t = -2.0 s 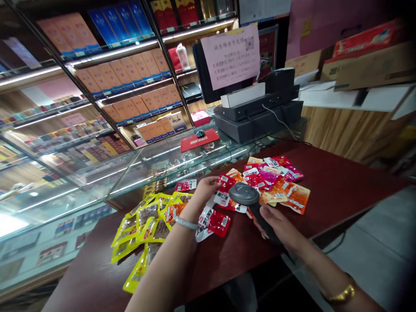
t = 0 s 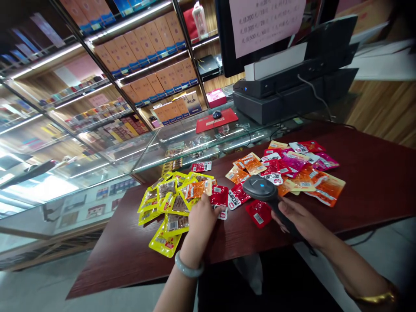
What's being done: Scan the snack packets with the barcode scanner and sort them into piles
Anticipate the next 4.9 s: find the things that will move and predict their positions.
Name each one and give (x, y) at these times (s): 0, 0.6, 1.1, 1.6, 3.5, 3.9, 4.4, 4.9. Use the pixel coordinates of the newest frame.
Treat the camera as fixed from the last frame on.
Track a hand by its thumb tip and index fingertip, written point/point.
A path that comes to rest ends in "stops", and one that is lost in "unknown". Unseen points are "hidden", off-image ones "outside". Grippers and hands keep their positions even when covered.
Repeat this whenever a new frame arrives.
black barcode scanner: (267, 194) (261, 194) (257, 196) (249, 188) (245, 201) (249, 186) (245, 186) (249, 183)
red and white snack packet: (220, 200) (235, 199) (232, 200) stops
orange snack packet: (198, 189) (198, 189) (205, 192) (214, 189) hidden (225, 164) stops
red and white snack packet: (201, 166) (201, 166) (201, 166) (201, 166) (201, 166) (201, 166) (204, 165) (218, 160)
left hand: (221, 206)/(208, 203) (237, 195)/(229, 187) (202, 195)/(197, 185) (217, 189)/(209, 184) unknown
right hand: (276, 203)/(268, 205) (275, 202)/(261, 204) (267, 204)/(259, 206) (260, 192)/(259, 204) (256, 205)/(247, 207) (259, 192)/(260, 204) (254, 190)/(248, 196) (258, 188)/(255, 197)

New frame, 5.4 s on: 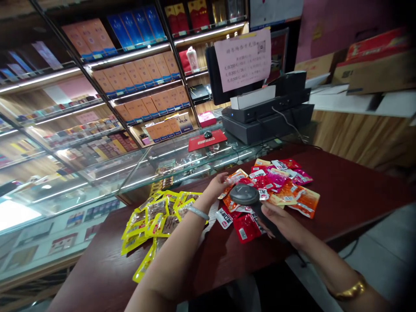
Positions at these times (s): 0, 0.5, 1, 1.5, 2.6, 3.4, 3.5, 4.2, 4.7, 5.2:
black barcode scanner: (251, 200) (258, 208) (270, 201) (263, 207) (228, 181) (231, 176) (231, 178) (229, 185) (227, 188) (227, 191)
yellow snack packet: hidden (188, 212) (188, 212) (188, 212) (189, 212) (218, 191) (227, 186) stops
yellow snack packet: hidden hidden hidden hidden hidden (185, 202) (185, 203) (202, 203) (195, 191) (211, 188)
left hand: (235, 181)/(229, 174) (247, 230)/(235, 190) (264, 203)/(256, 176) (230, 208)/(219, 185) (186, 200)/(184, 206) (207, 189)/(207, 186) (205, 193)/(200, 185) (201, 207)/(187, 200) (196, 193)/(180, 190) (206, 193)/(198, 184)
right hand: (261, 206)/(262, 219) (270, 214)/(262, 220) (282, 206)/(272, 215) (273, 215)/(272, 225) (236, 175)/(241, 198) (237, 176)/(239, 188) (237, 177)/(242, 189) (234, 184)/(239, 192) (233, 189)/(238, 197) (233, 192)/(238, 199)

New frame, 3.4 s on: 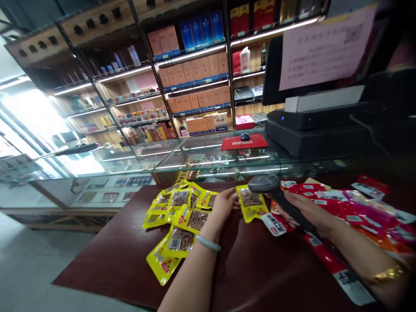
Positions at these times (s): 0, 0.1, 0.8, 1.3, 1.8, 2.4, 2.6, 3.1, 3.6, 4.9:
black barcode scanner: (272, 189) (270, 191) (265, 198) (261, 201) (261, 206) (256, 215) stops
yellow snack packet: (251, 202) (264, 201) stops
yellow snack packet: (208, 200) (208, 201) (225, 208) (222, 192) (242, 195) (248, 189) stops
yellow snack packet: (194, 219) (194, 219) (194, 219) (194, 219) (194, 219) (202, 227) (206, 221) (216, 207) (236, 201) hidden
yellow snack packet: (180, 241) (180, 241) (180, 241) (180, 241) (180, 241) (180, 241) (180, 241) (180, 241) (200, 231) (227, 201)
left hand: (234, 194)/(234, 191) (231, 197)/(227, 188) (223, 211)/(210, 199) (221, 195)/(206, 186) (232, 199)/(226, 185) (188, 220)/(175, 219) (193, 216)/(185, 216) (200, 202)/(195, 209) (204, 217)/(198, 209) (217, 204)/(217, 203)
right hand: (281, 191)/(279, 207) (279, 193)/(282, 210) (273, 200)/(276, 212) (271, 206)/(274, 217) (270, 210)/(273, 220) (267, 218)/(267, 229) (264, 223)/(264, 234) (265, 221)/(261, 232) (266, 221)/(264, 232) (271, 223)/(272, 238)

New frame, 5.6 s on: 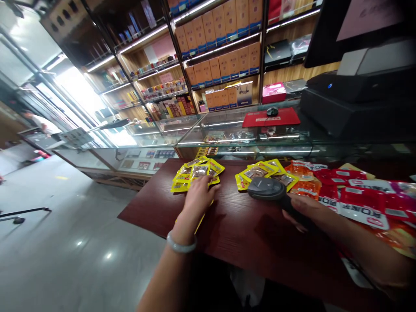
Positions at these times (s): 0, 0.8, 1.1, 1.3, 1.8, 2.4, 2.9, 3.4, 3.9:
black barcode scanner: (275, 194) (253, 206) (255, 199) (248, 197) (231, 203) (243, 188) (239, 188) (244, 190) (250, 194)
yellow snack packet: (202, 211) (211, 206) (224, 197) (226, 208) stops
yellow snack packet: (200, 173) (200, 173) (200, 173) (197, 174) (203, 181) (209, 183) (216, 190) stops
yellow snack packet: hidden hidden hidden hidden hidden hidden (190, 162) (186, 165) (202, 187)
left hand: (218, 187)/(213, 179) (212, 203)/(206, 197) (231, 186)/(224, 181) (211, 176)/(202, 172) (197, 180)/(193, 181) (203, 183)/(199, 186) (195, 168)/(192, 159) (185, 166)/(186, 166) (197, 183)/(199, 182)
right hand: (289, 199)/(286, 214) (265, 214)/(256, 216) (262, 211)/(257, 220) (255, 208)/(254, 220) (236, 213)/(236, 221) (248, 196)/(248, 208) (244, 195)/(246, 209) (249, 199)/(250, 212) (259, 205)/(256, 219)

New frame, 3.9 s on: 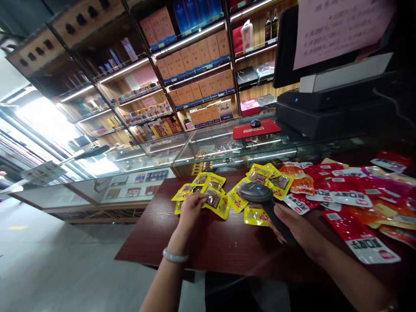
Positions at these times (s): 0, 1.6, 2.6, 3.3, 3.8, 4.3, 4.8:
black barcode scanner: (261, 198) (253, 205) (253, 199) (253, 198) (250, 194) (260, 194) (258, 196)
yellow snack packet: (215, 200) (254, 185) (254, 185) hidden hidden hidden hidden
yellow snack packet: (214, 182) hidden (232, 177) (248, 177) (248, 177) hidden hidden
yellow snack packet: hidden hidden (201, 178) (202, 177) (228, 171) (242, 173) (259, 176)
right hand: (273, 206)/(273, 221) (262, 211)/(258, 219) (262, 207)/(263, 221) (261, 206)/(259, 215) (259, 200)/(257, 211) (269, 202)/(269, 216) (267, 205)/(268, 218)

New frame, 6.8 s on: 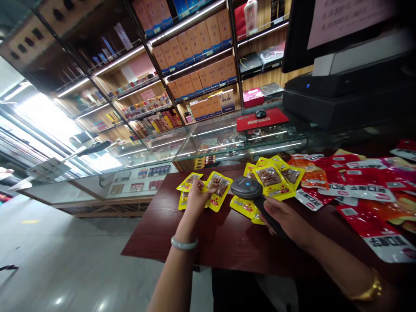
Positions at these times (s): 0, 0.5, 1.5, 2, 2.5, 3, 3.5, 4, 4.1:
black barcode scanner: (252, 193) (259, 192) (262, 190) (271, 186) (262, 192) (263, 190) (266, 190) (255, 198) (255, 197)
yellow snack packet: (216, 190) (251, 175) (274, 174) hidden hidden hidden hidden hidden hidden
yellow snack packet: (189, 182) (189, 182) (210, 174) (253, 167) (275, 160) stops
yellow snack packet: hidden (205, 194) (205, 194) (205, 194) (205, 193) (224, 185) (264, 172) stops
yellow snack packet: (184, 201) (184, 201) (184, 201) (184, 201) (184, 201) (184, 201) (184, 201) (202, 194) (211, 195)
left hand: (213, 190)/(202, 188) (234, 177)/(228, 171) (205, 183)/(200, 180) (244, 181)/(240, 174) (203, 197)/(192, 193) (218, 189)/(211, 188) (234, 171)/(228, 166) (204, 196)/(195, 196) (211, 196)/(203, 195)
right hand: (264, 202)/(261, 212) (269, 202)/(269, 216) (273, 201)/(270, 211) (283, 195)/(281, 210) (272, 203)/(269, 212) (275, 200)/(271, 211) (277, 202)/(277, 215) (264, 208)/(264, 221) (265, 206)/(264, 219)

